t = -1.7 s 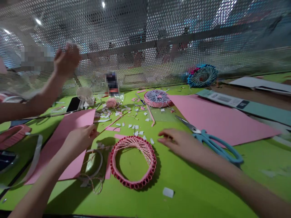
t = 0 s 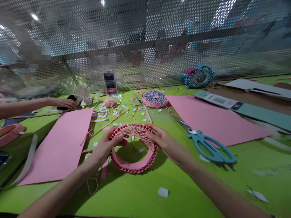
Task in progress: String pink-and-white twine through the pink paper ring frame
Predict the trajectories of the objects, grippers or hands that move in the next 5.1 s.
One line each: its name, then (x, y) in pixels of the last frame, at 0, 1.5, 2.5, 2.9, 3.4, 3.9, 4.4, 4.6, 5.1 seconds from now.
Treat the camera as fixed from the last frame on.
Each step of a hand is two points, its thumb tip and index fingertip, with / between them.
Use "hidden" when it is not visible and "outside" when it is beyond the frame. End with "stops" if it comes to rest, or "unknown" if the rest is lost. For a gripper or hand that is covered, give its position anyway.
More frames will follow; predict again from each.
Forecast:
pink paper ring frame: (133, 148) (137, 143) (131, 144) (131, 145) (129, 147) (130, 146) (130, 145) (134, 149) (131, 147)
left hand: (124, 135)/(125, 130) (121, 131)/(122, 128) (139, 137)/(142, 136) (139, 138)/(139, 137) (140, 140)/(141, 141) (139, 138)/(140, 140) (140, 137)/(141, 136) (125, 130)/(123, 118) (121, 130)/(121, 129)
right hand: (144, 133)/(139, 127) (151, 134)/(147, 120) (147, 143)/(149, 134) (146, 141)/(142, 136) (146, 143)/(141, 138) (146, 141)/(139, 137) (147, 142)/(143, 136) (146, 138)/(147, 127) (146, 128)/(142, 125)

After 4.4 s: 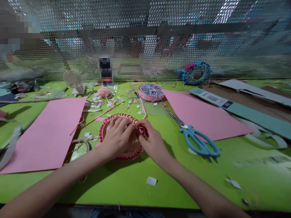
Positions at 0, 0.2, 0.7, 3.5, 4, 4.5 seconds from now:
pink paper sheet: (47, 134) (47, 134) (47, 134) (47, 134) (50, 134) (24, 144)
left hand: (133, 129)/(133, 128) (117, 121)/(116, 109) (113, 121)/(114, 121) unknown
right hand: (139, 134)/(135, 128) (139, 130)/(140, 120) (140, 120)/(135, 117) (176, 148)/(170, 140) (157, 120)/(154, 120) (122, 108)/(120, 109)

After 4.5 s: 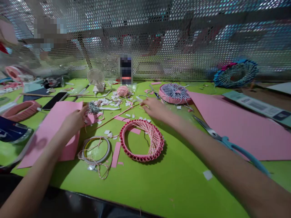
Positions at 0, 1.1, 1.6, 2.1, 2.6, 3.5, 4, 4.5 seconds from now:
pink paper sheet: (55, 132) (49, 136) (52, 134) stops
pink-and-white twine: hidden hidden (137, 107) (139, 101) (136, 100) (140, 130) (146, 131) (147, 130)
left hand: (82, 117)/(87, 106) (96, 111)/(99, 107) (133, 107)/(134, 112) (91, 90)/(93, 97) (83, 97)/(84, 100) (143, 128)/(140, 130) (143, 131)/(143, 131) (143, 129)/(137, 137)
right hand: (143, 107)/(140, 108) (156, 94)/(154, 93) (164, 107)/(162, 107) (188, 110)/(189, 113) (182, 103)/(183, 105) (141, 135)/(139, 133) (146, 132)/(148, 134) (149, 133)/(150, 139)

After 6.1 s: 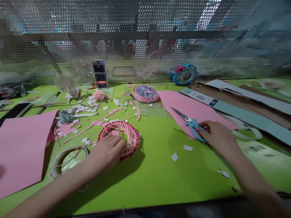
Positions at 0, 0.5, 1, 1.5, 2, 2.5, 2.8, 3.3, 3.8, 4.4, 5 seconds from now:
pink paper ring frame: (119, 140) (120, 141) (124, 145) (127, 150) (125, 148) stops
white tape roll: (71, 161) (71, 161) (71, 161) (71, 161) (71, 161) (71, 161) (71, 161) (71, 161) (71, 161) (65, 164) (59, 165)
pink-and-white twine: (121, 136) (121, 141) (126, 143) (126, 143) (129, 140) (117, 132) (114, 129) (113, 134) (91, 146) (88, 147) (115, 143)
thin dark wire: (181, 132) (173, 128) (163, 124) (160, 125) (157, 124) (156, 127) (141, 129) (123, 134) (162, 120) (155, 125) (143, 133)
left hand: (126, 146)/(122, 150) (129, 156)/(128, 157) (129, 164)/(133, 162) (118, 146)/(119, 146) (127, 151)/(131, 148) (113, 130)/(114, 129) (109, 126)/(110, 125) (99, 125)/(103, 124) (67, 156)/(70, 157) (65, 174)/(68, 175) (101, 162)/(109, 156)
right hand: (198, 128)/(199, 128) (183, 130)/(182, 133) (165, 125)/(165, 123) (159, 126)/(161, 125) (159, 123)/(160, 122) (158, 124)/(160, 124) (138, 133)/(135, 134) (119, 137)/(119, 139) (159, 130)/(160, 130) (153, 128)/(153, 126) (137, 136)/(137, 133)

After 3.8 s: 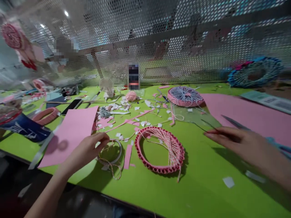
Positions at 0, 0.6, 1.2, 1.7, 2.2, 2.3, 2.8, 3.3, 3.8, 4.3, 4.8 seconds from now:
white tape roll: (109, 152) (106, 148) (106, 147) (106, 147) (106, 145) (105, 144) (105, 137) (108, 141) stops
pink-and-white twine: (123, 139) (120, 139) (147, 142) (152, 141) (152, 140) (152, 140) (152, 140) (143, 136) (149, 134) stops
thin dark wire: (213, 127) (203, 131) (188, 136) (205, 142) (220, 134) hidden hidden hidden (154, 135) (152, 138) (150, 142)
left hand: (109, 142)/(110, 144) (106, 156)/(107, 157) (140, 155)/(146, 152) (148, 151)/(152, 147) (111, 155)/(110, 152) (110, 154)/(109, 153) (111, 144)/(110, 143) (135, 140)/(139, 135) (151, 135)/(154, 138) (148, 136)/(149, 137) (149, 139)/(151, 139)
right hand: (207, 138)/(207, 138) (201, 134)/(200, 131) (182, 139)/(181, 136) (218, 146)/(209, 142) (226, 137)/(220, 137) (217, 132)/(212, 133) (221, 127)/(222, 129) (181, 126)/(178, 126) (154, 130)/(153, 130) (152, 132)/(153, 134) (152, 134)/(152, 138)

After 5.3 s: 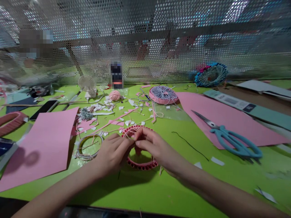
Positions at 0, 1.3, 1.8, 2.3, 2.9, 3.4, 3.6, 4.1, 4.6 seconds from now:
thin dark wire: (124, 160) (135, 166) (129, 151) (136, 140) (134, 140) (136, 156) (136, 158) (142, 166) (142, 166)
left hand: (130, 146)/(134, 146) (131, 142)/(130, 148) (130, 142)/(129, 147) (134, 139)/(135, 144) (130, 140)/(132, 141) (130, 142)/(134, 139) (130, 143)/(134, 139) (130, 144)/(133, 142) (128, 144)/(128, 146)
right hand: (135, 142)/(136, 141) (134, 139)/(133, 141) (135, 141)/(135, 143) (138, 135)/(134, 137) (136, 136)/(134, 139) (135, 142)/(129, 143) (135, 144)/(129, 144) stops

